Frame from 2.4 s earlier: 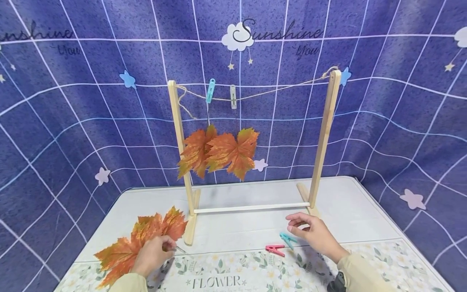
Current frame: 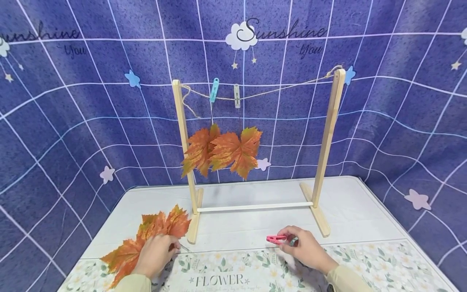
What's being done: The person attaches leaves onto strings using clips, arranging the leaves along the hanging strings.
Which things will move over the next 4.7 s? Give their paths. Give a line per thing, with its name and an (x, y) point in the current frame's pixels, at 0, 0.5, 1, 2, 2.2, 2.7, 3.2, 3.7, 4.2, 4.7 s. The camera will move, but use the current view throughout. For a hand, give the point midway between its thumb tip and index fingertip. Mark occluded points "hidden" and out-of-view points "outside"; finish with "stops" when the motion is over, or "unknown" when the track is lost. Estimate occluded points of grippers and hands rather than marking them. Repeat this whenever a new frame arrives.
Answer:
red clothespin: (276, 239) (279, 230) (282, 219) (287, 200) (285, 192) (284, 176) (284, 161) (285, 134) (284, 114) (274, 89)
orange maple leaf: (127, 258) (131, 254) (164, 250) (202, 228) (212, 225) (231, 217) (248, 211) (262, 190) (267, 173) (267, 156)
left hand: (174, 251) (179, 244) (189, 226) (219, 197) (224, 193) (237, 186) (250, 176) (258, 158) (262, 138) (262, 119)
right hand: (273, 242) (277, 230) (279, 218) (282, 197) (281, 190) (280, 173) (279, 157) (279, 132) (278, 111) (269, 83)

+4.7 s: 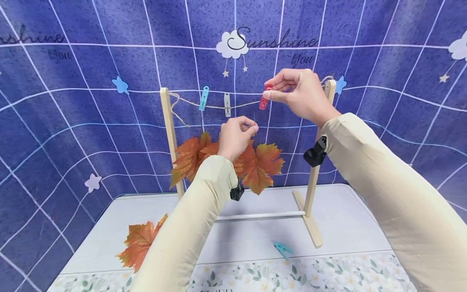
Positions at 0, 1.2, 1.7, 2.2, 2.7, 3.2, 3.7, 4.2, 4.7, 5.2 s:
red clothespin: (265, 97) (256, 100) (256, 101) (258, 99) (257, 95) stops
orange maple leaf: (258, 165) (260, 157) (257, 154) stops
left hand: (253, 127) (252, 118) stops
right hand: (260, 92) (249, 94) (249, 94) (252, 92) (251, 89) stops

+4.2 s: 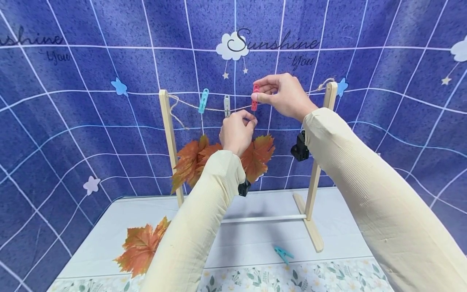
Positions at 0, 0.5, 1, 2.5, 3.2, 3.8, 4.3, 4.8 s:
orange maple leaf: (255, 157) (255, 157) (255, 158) (258, 158) (258, 158) (247, 231) stops
left hand: (251, 119) (250, 118) (250, 119) (251, 118) (251, 120) (243, 127) (240, 131) (244, 134)
right hand: (248, 92) (250, 88) (250, 90) (251, 90) (250, 93) (260, 91) (257, 97) (255, 97)

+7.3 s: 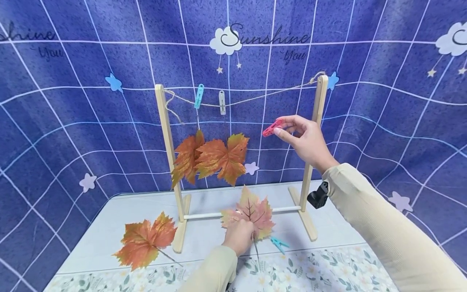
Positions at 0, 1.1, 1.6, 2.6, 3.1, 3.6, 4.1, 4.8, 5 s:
red clothespin: (272, 128) (270, 128) (269, 120) (261, 90) (260, 89) (255, 90) stops
orange maple leaf: (250, 213) (255, 209) (258, 198) (259, 166) (259, 157) (257, 154) stops
left hand: (246, 237) (255, 215) (257, 186) (254, 140) (252, 130) (248, 127) (250, 128) (248, 125) (248, 124)
right hand: (270, 125) (269, 125) (268, 114) (258, 86) (257, 85) (251, 85) stops

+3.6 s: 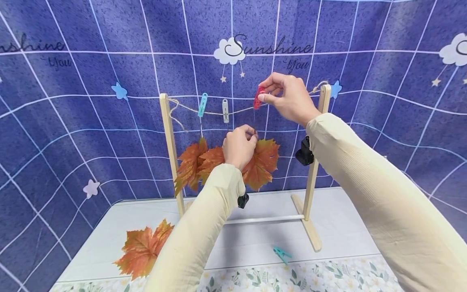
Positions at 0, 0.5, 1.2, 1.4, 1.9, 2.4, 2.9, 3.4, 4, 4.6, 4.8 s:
orange maple leaf: (260, 162) (260, 163) (259, 160) (258, 159) (258, 158) (260, 159) (247, 162) stops
left hand: (252, 134) (253, 135) (251, 132) (251, 131) (252, 132) (253, 134) (244, 131) (226, 141) (200, 169) (174, 212) (164, 233)
right hand: (254, 93) (257, 91) (255, 92) (255, 94) (251, 95) (251, 96) (255, 98) (264, 121) (279, 153) (281, 190) (279, 201)

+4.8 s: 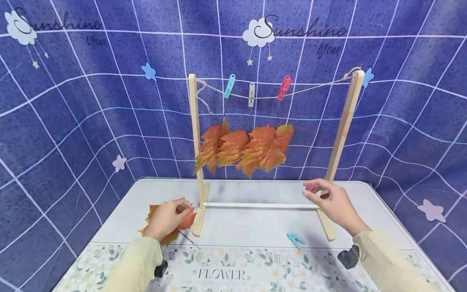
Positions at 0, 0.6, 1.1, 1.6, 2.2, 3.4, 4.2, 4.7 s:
teal clothespin: (296, 240) (296, 240) (296, 240) (295, 239) (297, 239) (298, 238) (312, 175) (318, 149)
orange maple leaf: (169, 223) (169, 223) (167, 220) (168, 221) (173, 228) (261, 235) (274, 220) (285, 198)
left hand: (186, 210) (180, 235) (180, 238) (178, 239) (188, 237) (252, 201) (275, 177) (284, 161)
right hand: (299, 189) (294, 221) (293, 244) (292, 246) (294, 247) (295, 238) (306, 169) (312, 145)

